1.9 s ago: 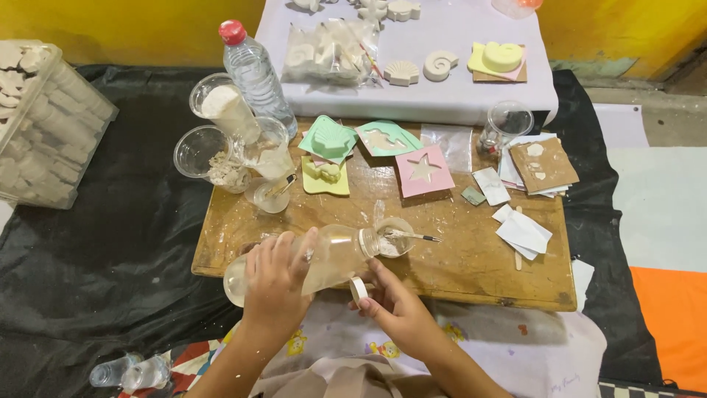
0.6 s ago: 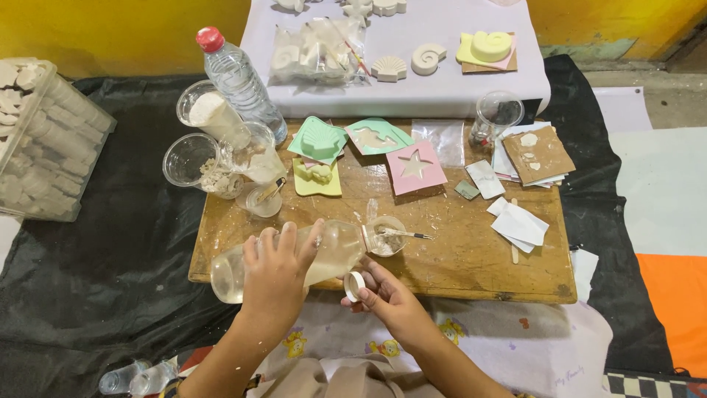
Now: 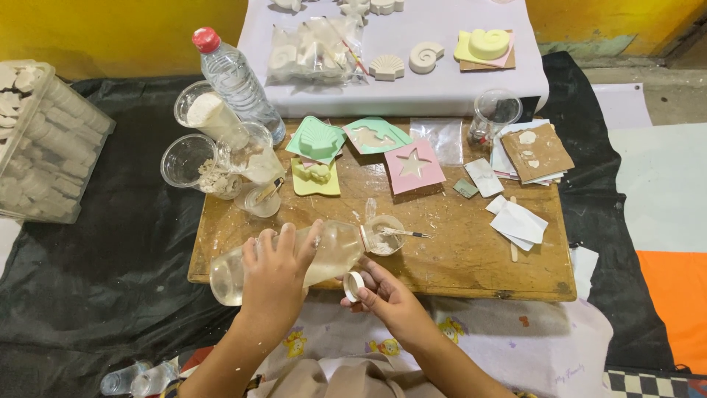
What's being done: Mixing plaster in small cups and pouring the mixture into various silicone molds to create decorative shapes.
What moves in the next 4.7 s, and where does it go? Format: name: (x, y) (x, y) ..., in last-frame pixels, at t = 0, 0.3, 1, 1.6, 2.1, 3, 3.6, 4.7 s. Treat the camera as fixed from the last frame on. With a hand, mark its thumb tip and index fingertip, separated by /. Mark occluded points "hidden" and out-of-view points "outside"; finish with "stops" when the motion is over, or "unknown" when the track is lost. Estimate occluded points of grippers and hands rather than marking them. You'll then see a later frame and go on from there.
clear wide-neck plastic bottle: (295, 261) (295, 261) (294, 247) (238, 230) (200, 228) stops
white bottle cap: (353, 286) (353, 287) (349, 276) (221, 200) (166, 198) (151, 203) stops
small plastic mixing cup: (384, 237) (384, 237) (384, 237) (384, 237) (384, 237) (375, 230) (378, 231) (371, 225)
left hand: (296, 278)/(319, 223) (296, 277)/(318, 222) (303, 269)/(292, 217) (268, 248)/(203, 208) (249, 238)/(160, 214) (385, 268)/(373, 198) (395, 256)/(383, 224) (389, 242)/(377, 216)
right hand: (359, 290)/(355, 254) (359, 291)/(355, 254) (350, 285)/(347, 244) (233, 208)/(202, 189) (228, 207)/(136, 218) (414, 244)/(409, 230) (419, 229)/(416, 236) (396, 205)/(394, 215)

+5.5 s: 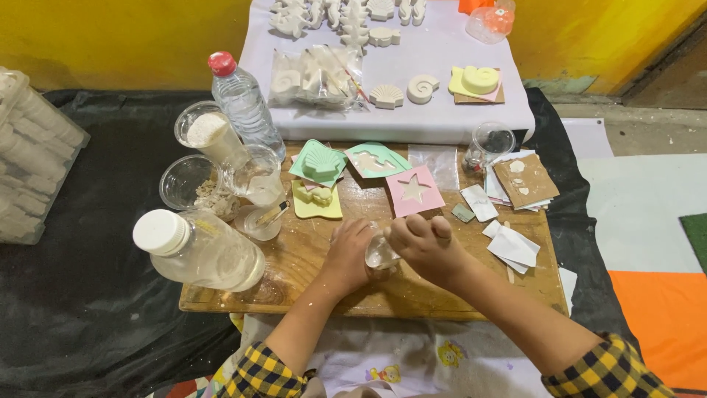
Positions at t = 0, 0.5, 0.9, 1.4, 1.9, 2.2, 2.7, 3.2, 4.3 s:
small stirring brush: hidden hidden (397, 249) (393, 255) (389, 261) (391, 260) (393, 258) (392, 259) (389, 236)
right hand: (406, 233)/(403, 244) (400, 244)/(398, 251) (424, 236)/(415, 247) (415, 230)/(408, 241) (406, 236)/(402, 242) (401, 249)/(400, 258) (422, 247)/(413, 256) (422, 240)/(417, 251) (417, 237)/(412, 251)

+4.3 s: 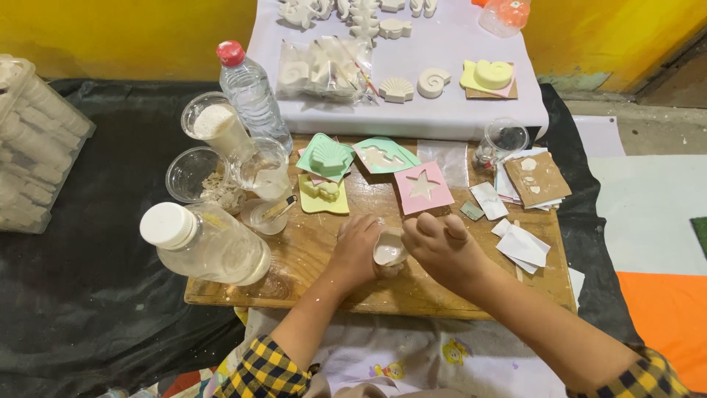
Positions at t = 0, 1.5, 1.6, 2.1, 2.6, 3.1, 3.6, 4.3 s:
small stirring brush: (395, 231) (397, 230) (404, 245) (397, 256) (396, 255) (396, 256) (398, 254) hidden
right hand: (423, 233)/(418, 247) (427, 229)/(421, 241) (436, 236)/(427, 248) (429, 244)/(415, 247) (423, 237)/(419, 247) (424, 243)/(417, 249) (421, 235)/(417, 244) (416, 259)/(416, 267)

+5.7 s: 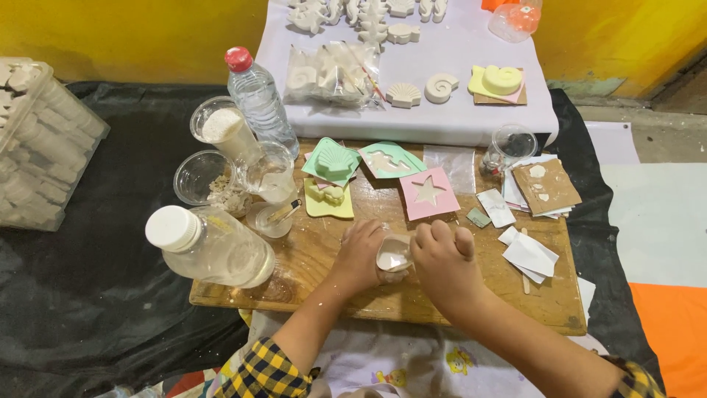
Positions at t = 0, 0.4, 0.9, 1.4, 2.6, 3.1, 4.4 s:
small stirring brush: (402, 264) hidden hidden hidden (391, 253) (394, 225) (394, 225)
clear plastic spoon: hidden hidden hidden hidden hidden (274, 174) (286, 155)
right hand: (431, 255)/(427, 259) (418, 245)/(415, 251) (408, 254)/(409, 257) (411, 253)/(408, 255) (417, 239)/(409, 241) (289, 171)/(287, 157) (314, 126)/(315, 137)

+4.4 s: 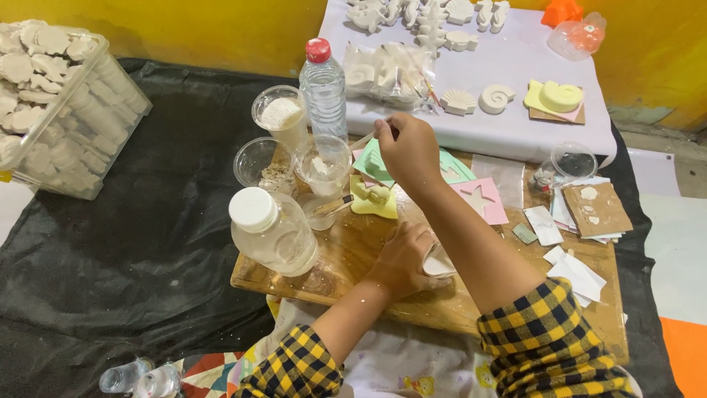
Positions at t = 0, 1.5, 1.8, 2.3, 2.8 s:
clear plastic spoon: (349, 150) (493, 231) (426, 168) (347, 159) hidden
right hand: (380, 124)/(378, 135) (544, 216)/(537, 227) (473, 155)/(462, 163) (375, 146)/(372, 134) (469, 257)/(456, 246)

